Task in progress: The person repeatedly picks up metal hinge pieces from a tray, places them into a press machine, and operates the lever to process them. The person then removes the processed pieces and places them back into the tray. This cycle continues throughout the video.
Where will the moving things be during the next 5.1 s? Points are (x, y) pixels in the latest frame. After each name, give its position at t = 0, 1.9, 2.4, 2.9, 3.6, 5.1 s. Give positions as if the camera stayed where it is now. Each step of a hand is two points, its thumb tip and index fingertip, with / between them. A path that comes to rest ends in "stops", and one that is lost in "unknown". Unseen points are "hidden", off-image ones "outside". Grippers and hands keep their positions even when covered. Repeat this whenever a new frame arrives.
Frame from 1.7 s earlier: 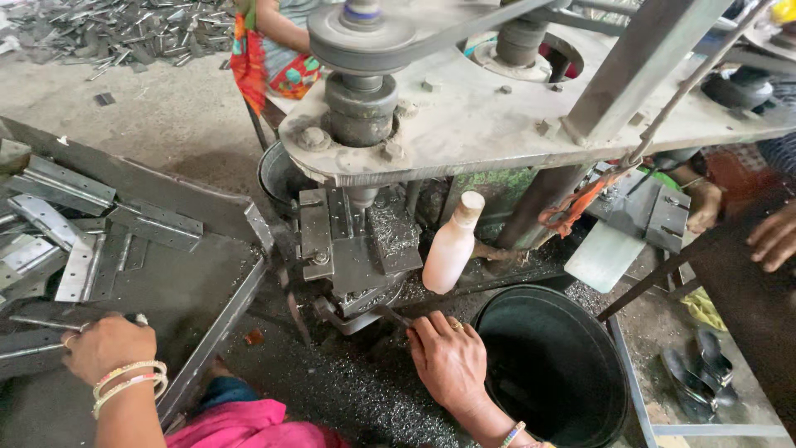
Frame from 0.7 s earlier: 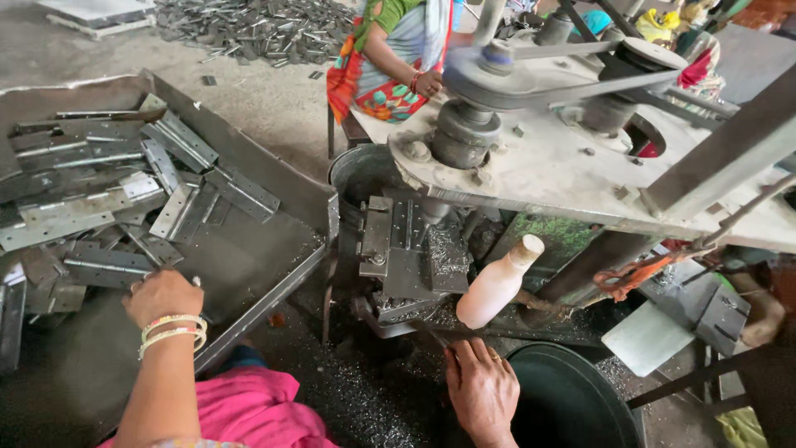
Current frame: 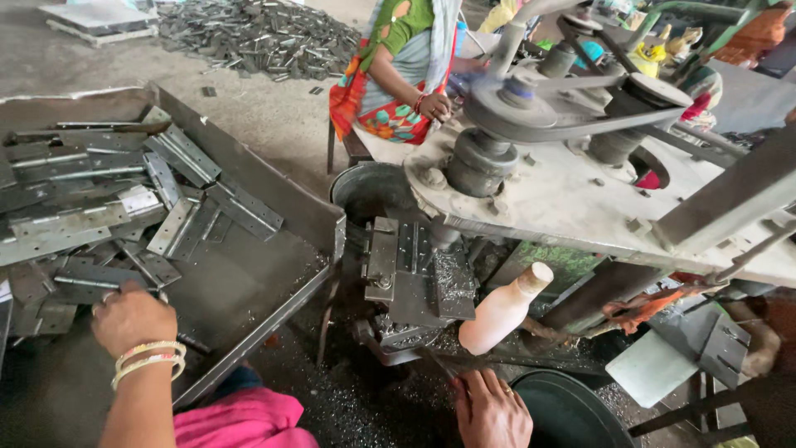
bent metal lever handle: (440, 366) (428, 357) (436, 360) (434, 361) (415, 365) (437, 335)
dark steel hinge: (187, 339) hidden (179, 273) (186, 331) (186, 331) hidden
right hand: (457, 382)/(465, 371) (430, 376)/(442, 379) (441, 374)/(451, 379) (440, 375)/(454, 342) (405, 395)/(412, 347) (444, 336)/(448, 328)

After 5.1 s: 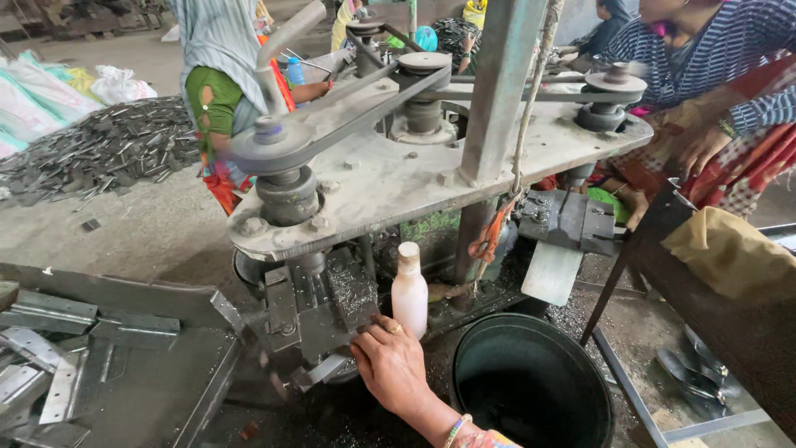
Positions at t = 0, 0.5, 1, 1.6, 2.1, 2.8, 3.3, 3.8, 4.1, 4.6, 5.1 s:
bent metal lever handle: (348, 353) (352, 353) (351, 354) (349, 356) (352, 363) (394, 391) (401, 405) (402, 409) (401, 393) (400, 405) (370, 376)
dark steel hinge: hidden hidden hidden outside (294, 345) (315, 315) (313, 316) (312, 304) (310, 293) (305, 278) (327, 324)
right hand: (355, 351)/(356, 342) (353, 354)/(356, 347) (356, 354)/(355, 344) (366, 357)/(363, 350) (371, 365)/(367, 354) (414, 417)/(420, 394) (411, 421)/(426, 417) (411, 430)/(422, 426) (416, 422)/(424, 418) (412, 426)/(424, 416) (387, 379)/(392, 360)

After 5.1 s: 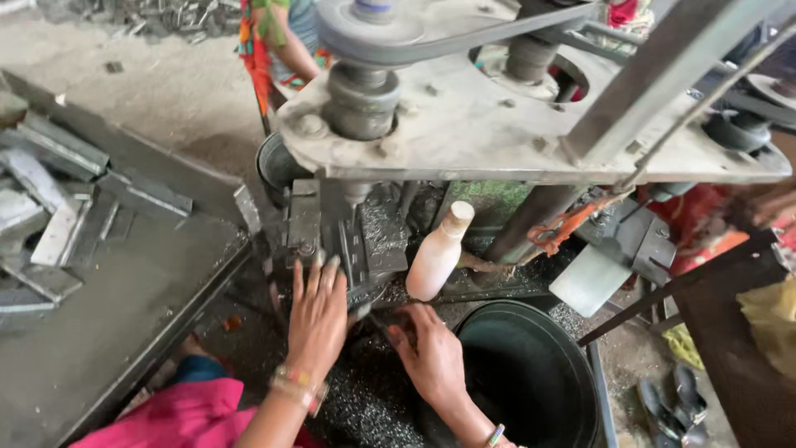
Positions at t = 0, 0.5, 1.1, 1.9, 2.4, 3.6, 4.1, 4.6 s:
bent metal lever handle: (379, 324) (383, 332) (389, 337) (392, 358) (392, 359) (418, 329) (390, 335) (384, 329)
dark steel hinge: (347, 255) (339, 221) (343, 240) (334, 225) (337, 215) (344, 211) stops
left hand: (343, 295)/(335, 272) (358, 254)/(350, 244) (355, 266)/(337, 250) (339, 261)/(329, 248) (344, 253)/(337, 239) (109, 250)/(52, 236) unknown
right hand: (396, 332)/(405, 315) (393, 330)/(402, 322) (398, 354)/(405, 327) (394, 378)/(404, 368) (391, 387)/(403, 378) (437, 311)/(436, 298) (414, 323)/(413, 319) (396, 319)/(402, 313)

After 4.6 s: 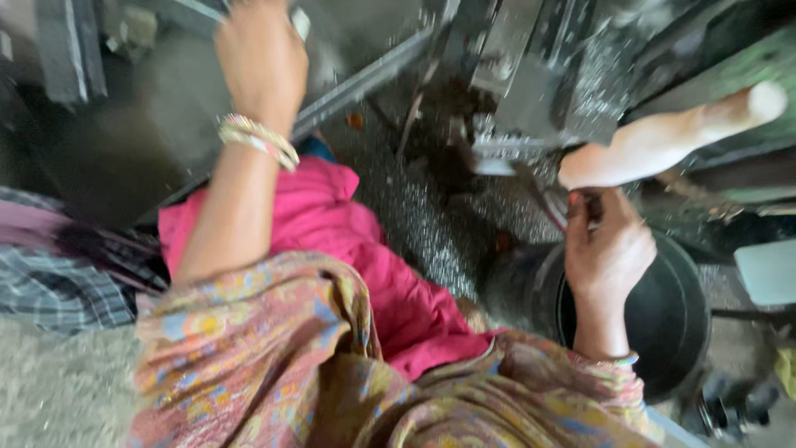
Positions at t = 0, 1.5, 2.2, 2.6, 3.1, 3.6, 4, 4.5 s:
bent metal lever handle: (550, 202) (515, 219) (507, 229) (504, 231) (551, 194) (543, 205) (520, 213) (515, 215)
steel hinge with holes: hidden (550, 53) (569, 31) (577, 2) (570, 122) (570, 31) (552, 58) (547, 60)
left hand: (291, 16)/(288, 5) (512, 109)/(509, 99) (532, 83)/(527, 71) (538, 57)/(532, 45) (504, 144)/(510, 133) (540, 105)/(526, 94) (542, 108)/(522, 84) (511, 121)/(513, 101)
right hand: (572, 198)/(583, 194) (508, 242)/(521, 247) (493, 246)/(508, 251) (492, 249)/(507, 251) (559, 206)/(580, 192) (562, 208)/(572, 198) (518, 241)/(539, 229) (510, 241)/(521, 245)

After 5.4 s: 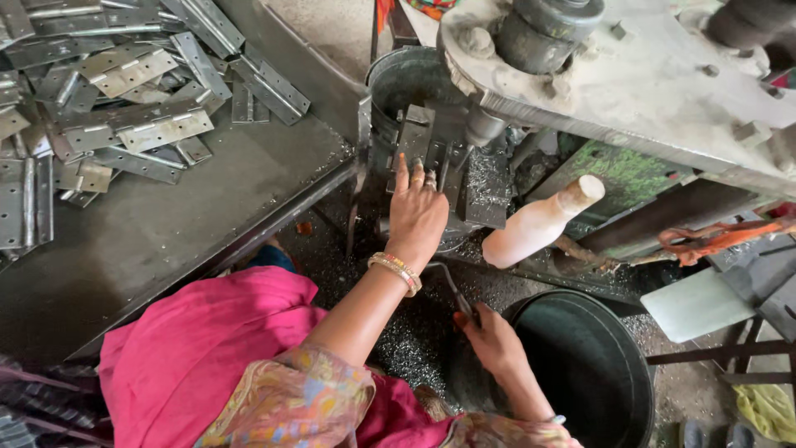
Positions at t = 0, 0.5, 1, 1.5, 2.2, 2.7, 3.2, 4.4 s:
bent metal lever handle: (459, 299) (451, 302) (453, 309) (480, 307) (481, 285) (481, 271) (469, 277) (462, 285)
steel hinge with holes: (444, 168) (450, 150) (447, 135) (442, 142) (442, 142) (442, 142) (442, 142) hidden
steel hinge with holes: hidden hidden hidden hidden hidden (244, 188) (240, 186) (437, 188)
brownish steel hinge: hidden hidden hidden hidden hidden hidden (250, 171) (228, 209)
left hand: (429, 209)/(428, 212) (443, 194)/(438, 191) (445, 172)/(441, 165) (311, 159)/(312, 151) (225, 145)/(174, 121) (255, 178)/(246, 178) (249, 178)/(246, 174) (437, 224)/(426, 204)
right hand: (460, 325)/(469, 327) (459, 324)/(467, 325) (453, 328)/(463, 326) (503, 299)/(521, 273) unknown

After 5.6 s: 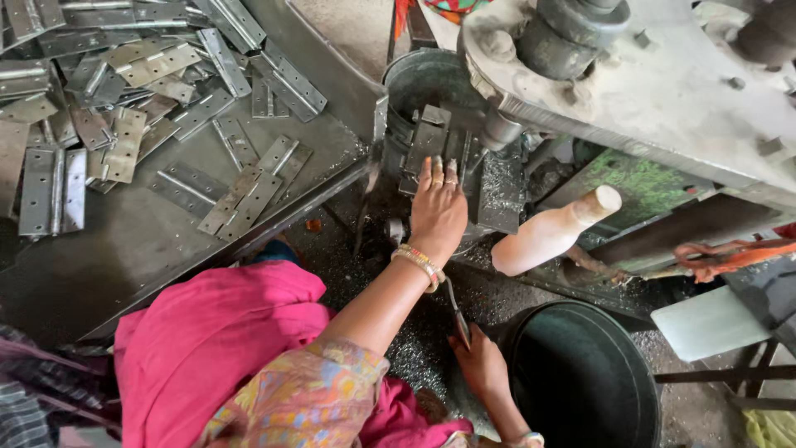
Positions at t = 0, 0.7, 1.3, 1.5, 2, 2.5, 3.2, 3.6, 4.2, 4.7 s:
bent metal lever handle: (458, 317) (464, 306) (485, 302) (481, 292) (461, 309) (465, 302) (465, 314) (464, 313) (481, 290) (482, 290)
steel hinge with holes: (460, 162) (460, 138) (481, 167) (459, 170) (457, 181) (456, 166) (466, 151) (468, 137) stops
brownish steel hinge: (240, 204) (240, 204) (240, 204) (240, 204) (240, 204) (240, 204) (240, 204) (240, 204) (234, 204) (263, 167)
left hand: (458, 194)/(455, 178) (460, 180)/(452, 161) (493, 195)/(494, 175) (468, 216)/(458, 210) (460, 212)/(449, 199) (449, 209)/(444, 201) (456, 196)/(452, 181) (462, 173)/(456, 164) (279, 188)/(253, 168) (261, 177)/(248, 170)
right hand: (454, 336)/(467, 333) (467, 327)/(487, 309) (499, 281)/(508, 267) (493, 286)/(502, 270) (460, 331)/(479, 319) (465, 328)/(476, 321) (463, 333)/(470, 328) (461, 338)/(471, 335) (481, 314)/(497, 310) (479, 310)/(494, 304)

